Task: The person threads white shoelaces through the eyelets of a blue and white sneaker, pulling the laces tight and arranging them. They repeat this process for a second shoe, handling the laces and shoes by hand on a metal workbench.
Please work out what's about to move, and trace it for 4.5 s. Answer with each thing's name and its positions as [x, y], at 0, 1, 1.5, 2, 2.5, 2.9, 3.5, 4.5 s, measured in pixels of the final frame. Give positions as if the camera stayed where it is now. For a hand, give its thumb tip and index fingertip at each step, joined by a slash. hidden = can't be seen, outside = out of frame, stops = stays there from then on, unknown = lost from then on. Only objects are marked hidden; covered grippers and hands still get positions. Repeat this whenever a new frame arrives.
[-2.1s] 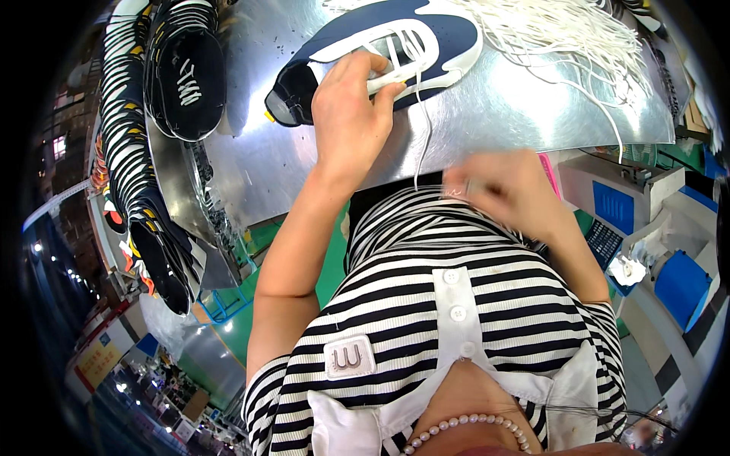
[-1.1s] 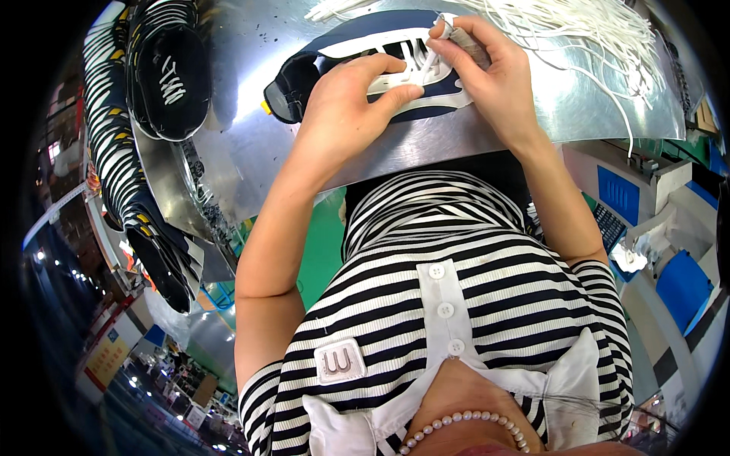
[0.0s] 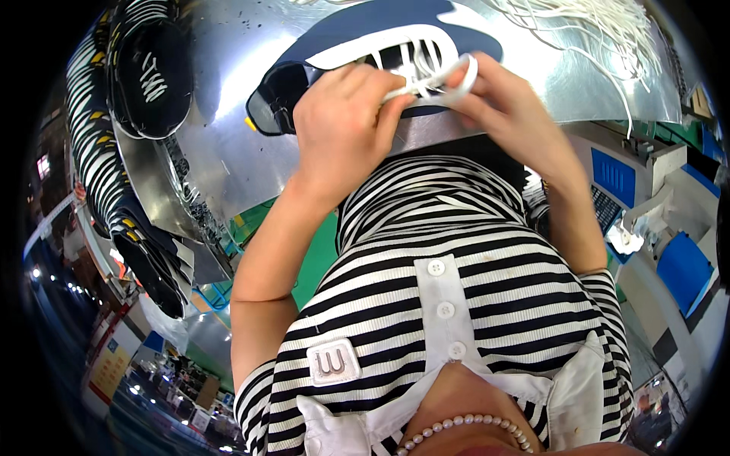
navy and white sneaker upper: [376, 63] [356, 56] [352, 73] [350, 63] [362, 77] [370, 69] [368, 65] [369, 54]
white shoelace: [431, 74] [422, 61] [400, 66] [404, 70] [392, 82] [409, 76] [382, 73] [407, 49]
lacing awl with taped handle: [462, 91] [436, 44] [422, 21] [457, 57] [451, 45] [446, 37] [408, 60] [456, 84]
left hand: [404, 94]/[394, 86] [402, 100]/[396, 83] [386, 53]/[347, 35] [390, 59]/[355, 35] [375, 67]/[353, 40] [379, 67]/[337, 29] [374, 61]/[354, 33] [398, 92]/[381, 69]

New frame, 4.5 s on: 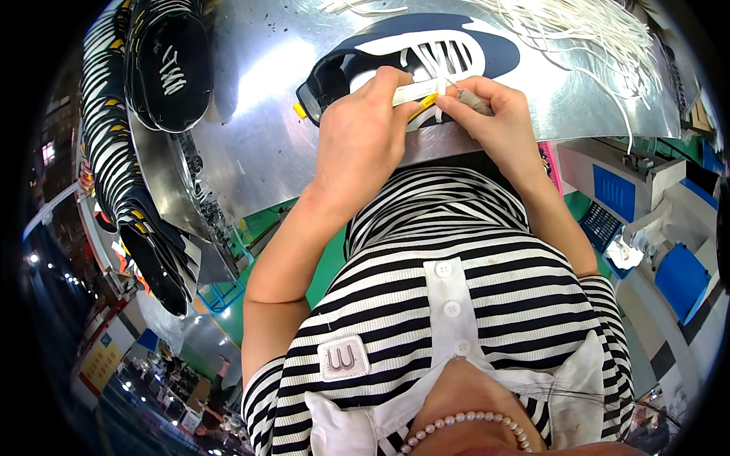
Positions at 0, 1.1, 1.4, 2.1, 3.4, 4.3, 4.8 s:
navy and white sneaker upper: [408, 68] [407, 63] [413, 77] [366, 104] [178, 77] stops
white shoelace: [436, 66] [424, 60] [451, 76] [404, 73] [173, 80] stops
lacing awl with taped handle: [472, 100] [495, 52] [501, 40] [451, 47] hidden hidden hidden
navy and white sneaker upper: hidden hidden hidden hidden hidden outside [239, 21]
left hand: [419, 104]/[404, 82] [422, 104]/[423, 82] [431, 113]/[427, 94] [325, 143]/[342, 116] unknown
right hand: [440, 101]/[443, 102] [429, 90]/[439, 92] [484, 39]/[485, 29] [450, 45]/[445, 40] unknown

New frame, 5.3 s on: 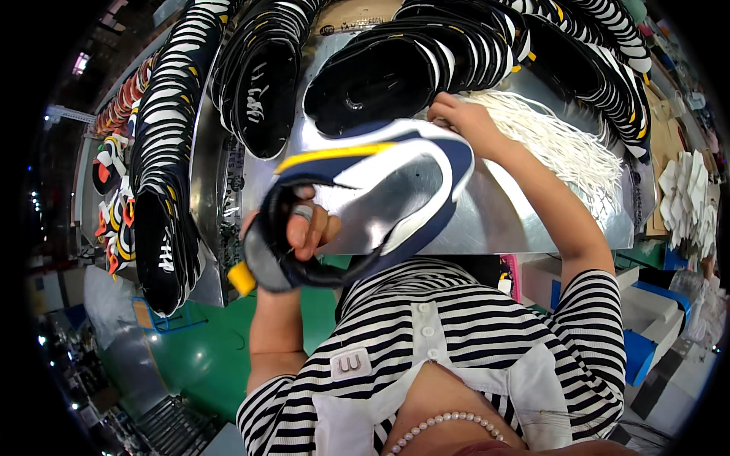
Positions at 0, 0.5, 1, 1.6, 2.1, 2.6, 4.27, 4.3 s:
lacing awl with taped handle: hidden hidden hidden [486, 162] [481, 196] [485, 208] hidden hidden
navy and white sneaker upper: [359, 203] [411, 194] [417, 200] [407, 186] [427, 177] [420, 182] [422, 145] [424, 157]
white shoelace: hidden [418, 138] [555, 287] [452, 197] [464, 219] [456, 217] [465, 198] [466, 206]
left hand: [248, 206]/[301, 194] [336, 160]/[354, 151] [410, 196]/[402, 182] [442, 154]/[455, 166] [450, 176]/[452, 177] [445, 187]/[443, 187] [432, 151]/[425, 130] [434, 166]/[428, 145]
right hand: [439, 128]/[434, 119] [430, 135]/[420, 128] [578, 188]/[577, 178] [470, 158]/[466, 161] [463, 194]/[456, 195] [471, 202]/[471, 197] [482, 282]/[482, 276] [485, 279]/[484, 273]

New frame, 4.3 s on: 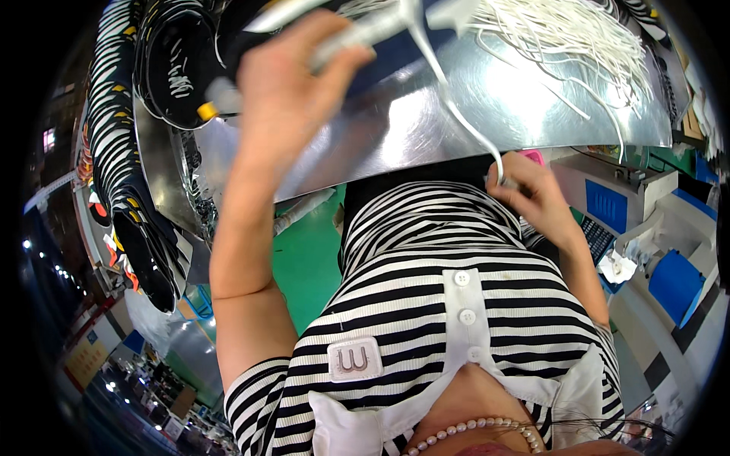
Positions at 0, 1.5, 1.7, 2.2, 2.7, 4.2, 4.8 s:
lacing awl with taped handle: hidden hidden [494, 122] [492, 55] [483, 58] [482, 62] [437, 52]
navy and white sneaker upper: [348, 46] [383, 76] [375, 77] [369, 87] [374, 82] [416, 70] [401, 74]
white shoelace: [447, 97] [426, 55] [444, 104] [426, 135] [422, 121] [467, 90] [467, 107]
left hand: [365, 52]/[349, 30] [406, 93]/[410, 73] [396, 112]/[410, 98] [417, 105]/[420, 116] [395, 84]/[397, 83] [444, 65]/[439, 57] [406, 88]/[399, 77]
right hand: [493, 190]/[491, 181] [420, 83]/[432, 78] [484, 128]/[478, 118] [444, 70]/[467, 37] [441, 72]/[459, 53] [453, 65]/[448, 53] [417, 62]/[423, 44]

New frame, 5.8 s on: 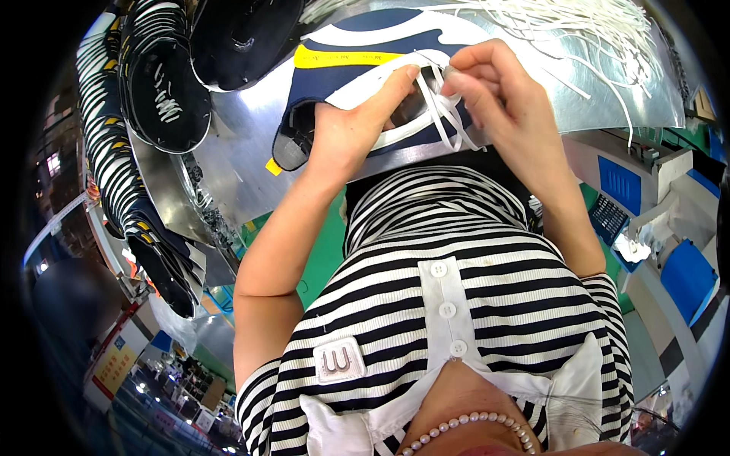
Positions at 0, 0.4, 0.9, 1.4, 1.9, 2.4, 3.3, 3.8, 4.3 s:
lacing awl with taped handle: [462, 78] [458, 77] [432, 41] [439, 79] [444, 120] [447, 118] [421, 100] [420, 79] [418, 57]
navy and white sneaker upper: [382, 82] [384, 82] [375, 84] [369, 93] [376, 91] [378, 83] [369, 102] [368, 108] [353, 115]
white shoelace: [443, 108] [449, 110] [435, 99] [311, 82] [423, 80] [423, 80] [415, 131] [426, 94] [412, 111]
left hand: [412, 73]/[410, 73] [422, 84]/[423, 92] [411, 78]/[399, 56] [108, 270]/[91, 234] [403, 106]/[379, 96] [405, 112]/[381, 100] [405, 142]/[396, 136] [405, 151]/[384, 115] [381, 97]/[354, 82]
right hand: [447, 84]/[455, 68] [438, 74]/[444, 64] [433, 42]/[424, 29] [431, 31]/[434, 17] [446, 124]/[445, 104] [449, 118]/[453, 103] [410, 111]/[396, 96] outside [399, 69]/[397, 54]

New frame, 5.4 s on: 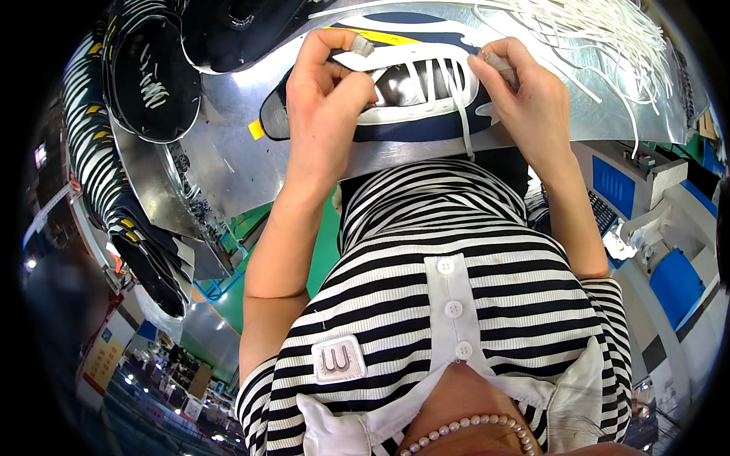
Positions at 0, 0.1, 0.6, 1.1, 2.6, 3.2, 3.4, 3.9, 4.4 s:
lacing awl with taped handle: [500, 67] [515, 74] [486, 197] [473, 179] [472, 97] [580, 93] [560, 83] [502, 61] [439, 47]
navy and white sneaker upper: [388, 82] [396, 80] [383, 43] [384, 41] [391, 62] [386, 77] [379, 72] [394, 82] [374, 96]
white shoelace: [439, 84] [448, 79] [428, 65] [446, 82] [443, 50] [433, 96] [420, 108] [447, 88] [423, 92]
left hand: [363, 69]/[361, 43] [370, 84]/[345, 50] [416, 68]/[398, 51] [413, 82]/[415, 60] [427, 83]/[406, 70] [408, 109]/[405, 104] [405, 114]/[408, 112] [417, 122]/[417, 107] [407, 78]/[367, 50]
right hand: [475, 61]/[486, 55] [478, 70]/[490, 64] [471, 207]/[469, 198] [449, 181]/[447, 170] [468, 98]/[474, 96] [542, 82]/[533, 68] [437, 101]/[418, 81] unknown

